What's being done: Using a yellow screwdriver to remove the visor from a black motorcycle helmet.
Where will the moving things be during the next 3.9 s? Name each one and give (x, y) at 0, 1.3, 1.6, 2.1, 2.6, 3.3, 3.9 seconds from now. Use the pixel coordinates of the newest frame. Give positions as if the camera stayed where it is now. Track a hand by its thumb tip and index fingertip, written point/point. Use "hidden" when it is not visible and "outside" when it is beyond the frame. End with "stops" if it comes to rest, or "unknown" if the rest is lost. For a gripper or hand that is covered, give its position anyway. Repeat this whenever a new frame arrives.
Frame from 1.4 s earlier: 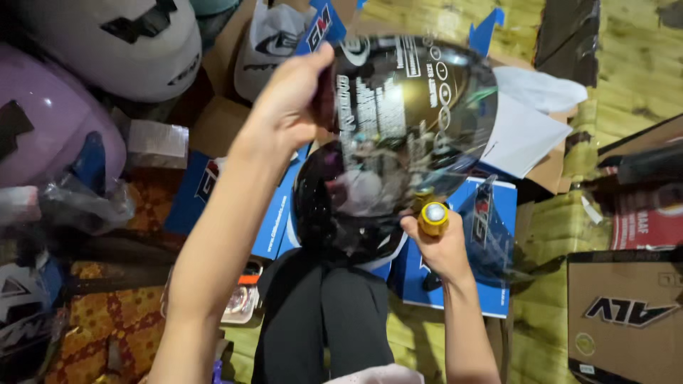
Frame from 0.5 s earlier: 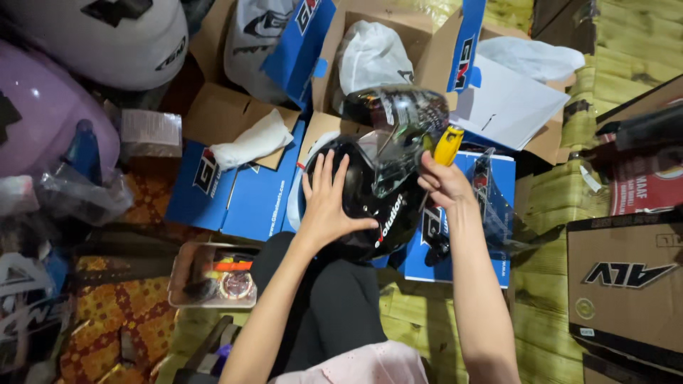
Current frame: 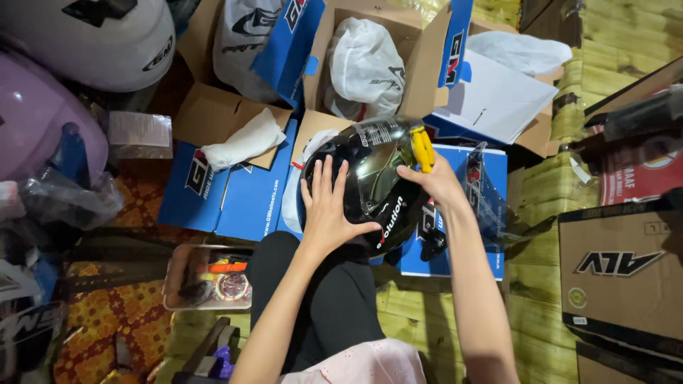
black motorcycle helmet: (361, 197) (368, 185) (376, 184) (384, 185) (380, 188) (385, 193) (387, 188)
yellow screwdriver: (423, 150) (426, 152) (432, 154) (427, 154) (422, 154) (424, 155) (456, 245)
left hand: (382, 237)/(347, 166) (379, 227)/(367, 172) (379, 230)/(369, 174) (369, 225)/(363, 172) (366, 226)/(359, 171) (369, 223)/(365, 173) (362, 206)/(366, 176)
right hand: (391, 174)/(408, 160) (407, 168)/(417, 173) (410, 172)/(417, 171) (406, 174)/(412, 169) (402, 170)/(411, 172) (406, 175)/(416, 174) (444, 250)/(453, 253)

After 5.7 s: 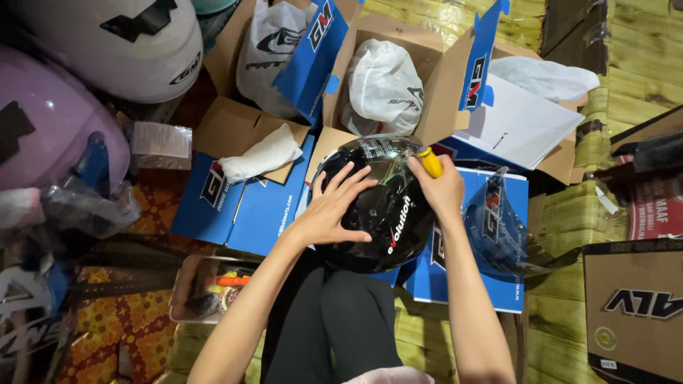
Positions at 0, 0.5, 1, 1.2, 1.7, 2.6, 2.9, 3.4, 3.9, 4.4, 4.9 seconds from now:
yellow screwdriver: (430, 163) (423, 161) (422, 157) (420, 154) (421, 154) (420, 156) (419, 159) (500, 197) (449, 251) (458, 240) (400, 221)
left hand: (374, 249)/(377, 190) (373, 249)/(377, 188) (373, 244)/(382, 185) (373, 241)/(382, 182) (373, 241)/(380, 184) (380, 236)/(382, 187) (378, 238)/(382, 188) (380, 238)/(388, 193) (384, 242)/(389, 197) stops
right hand: (409, 168)/(428, 173) (403, 165)/(417, 165) (404, 162)/(416, 162) (403, 159)/(415, 158) (403, 157)/(415, 155) (401, 161)/(414, 158) (399, 165)/(414, 161) (485, 198)/(504, 185) (432, 253)/(448, 254) (437, 241)/(438, 235) (383, 227)/(384, 221)

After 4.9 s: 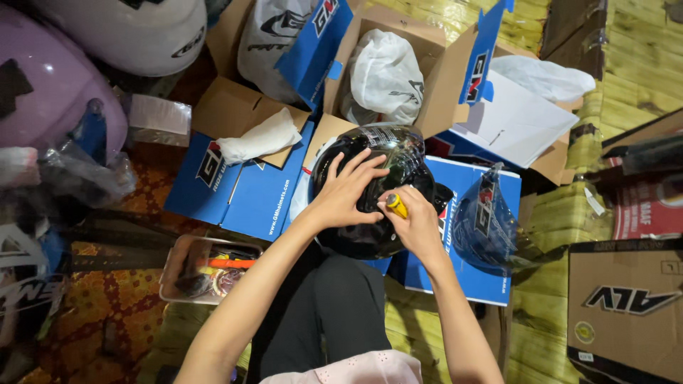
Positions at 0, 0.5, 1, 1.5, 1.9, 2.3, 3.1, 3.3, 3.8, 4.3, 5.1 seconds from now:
yellow screwdriver: (397, 206) (404, 196) (420, 187) (442, 184) (439, 181) (431, 178) (425, 200) (437, 196) (421, 170) (428, 180) (413, 181)
left hand: (381, 227)/(386, 181) (383, 225)/(390, 180) (386, 221)/(389, 176) (384, 219)/(387, 174) (385, 218)/(388, 173) (394, 213)/(394, 167) (398, 218)/(396, 173) (397, 217)/(395, 172) (396, 212)/(394, 167) stops
right hand: (380, 211)/(381, 206) (385, 207)/(388, 201) (389, 193)/(400, 187) (480, 177)/(476, 168) (469, 182)/(470, 167) (438, 197)/(434, 177) (433, 200)/(454, 200) (439, 226)/(447, 186) (429, 188)/(432, 152) (423, 198)/(430, 156) (419, 179)/(427, 150)

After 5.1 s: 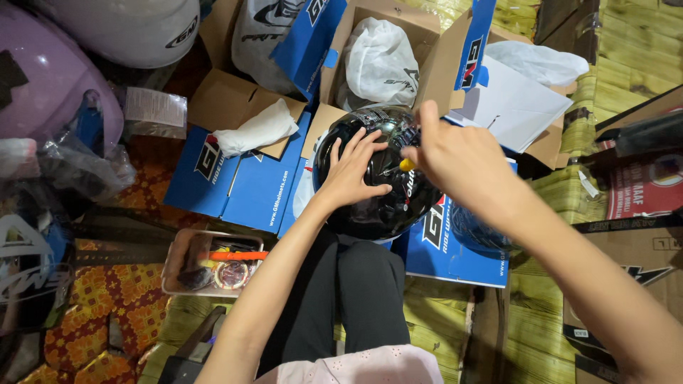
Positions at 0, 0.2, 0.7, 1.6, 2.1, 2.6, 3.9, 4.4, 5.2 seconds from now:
right hand: (415, 162)/(422, 133) (408, 156)/(421, 135) (399, 149)/(427, 145) (408, 171)/(410, 135) (426, 178)/(416, 137) (419, 175)/(414, 127) (419, 169)/(416, 122) (414, 173)/(407, 124) (403, 163)/(414, 128)

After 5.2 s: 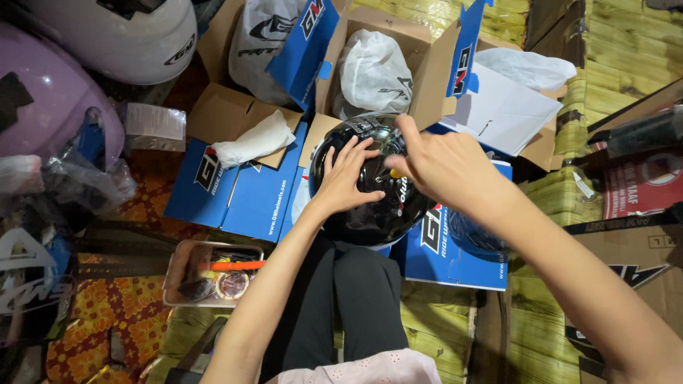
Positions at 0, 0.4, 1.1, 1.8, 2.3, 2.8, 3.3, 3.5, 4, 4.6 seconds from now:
right hand: (396, 170)/(405, 136) (399, 182)/(394, 134) (394, 172)/(400, 136) (402, 185)/(408, 147) (399, 197)/(405, 152) (393, 188)/(407, 155) (395, 165)/(410, 150) (408, 181)/(403, 150) (409, 190)/(404, 167) (396, 178)/(411, 161)

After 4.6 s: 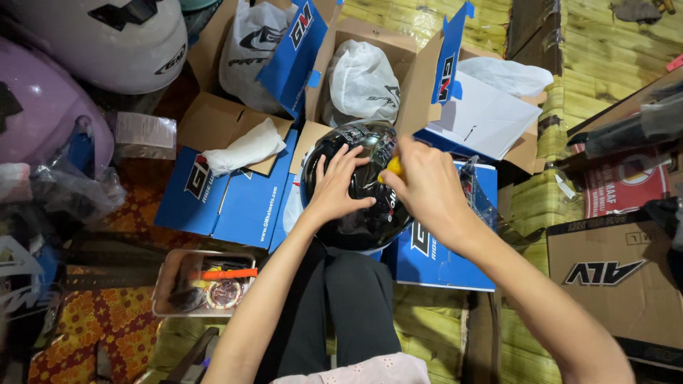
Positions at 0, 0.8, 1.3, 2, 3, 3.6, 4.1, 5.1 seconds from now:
black motorcycle helmet: (360, 189) (357, 193) (407, 200) (403, 202) (355, 197) (363, 195) (356, 195) (354, 194)
tinted visor with printed film: (367, 138) (364, 142) (422, 137) (374, 140) (368, 147) (377, 149) (367, 153) (365, 143)
yellow screwdriver: (393, 167) (414, 224) (449, 263) hidden (420, 205) (441, 207) (426, 208) (404, 186)
black visor side cover: hidden (424, 192) hidden hidden (420, 194) (440, 192) (426, 192) (378, 177)
left hand: (376, 211)/(371, 168) (307, 167)/(319, 181) (361, 186)/(355, 174) (340, 191)/(343, 194) (339, 162)/(315, 132) (380, 138)/(345, 138) (369, 150)/(342, 139) (369, 149)/(342, 139)
right hand: (385, 182)/(399, 166) (396, 213)/(417, 202) (472, 227)/(445, 236) (447, 220)/(441, 229) (412, 205)/(431, 201) (434, 209)/(451, 198) (421, 210)/(438, 199) (376, 200)/(384, 163)

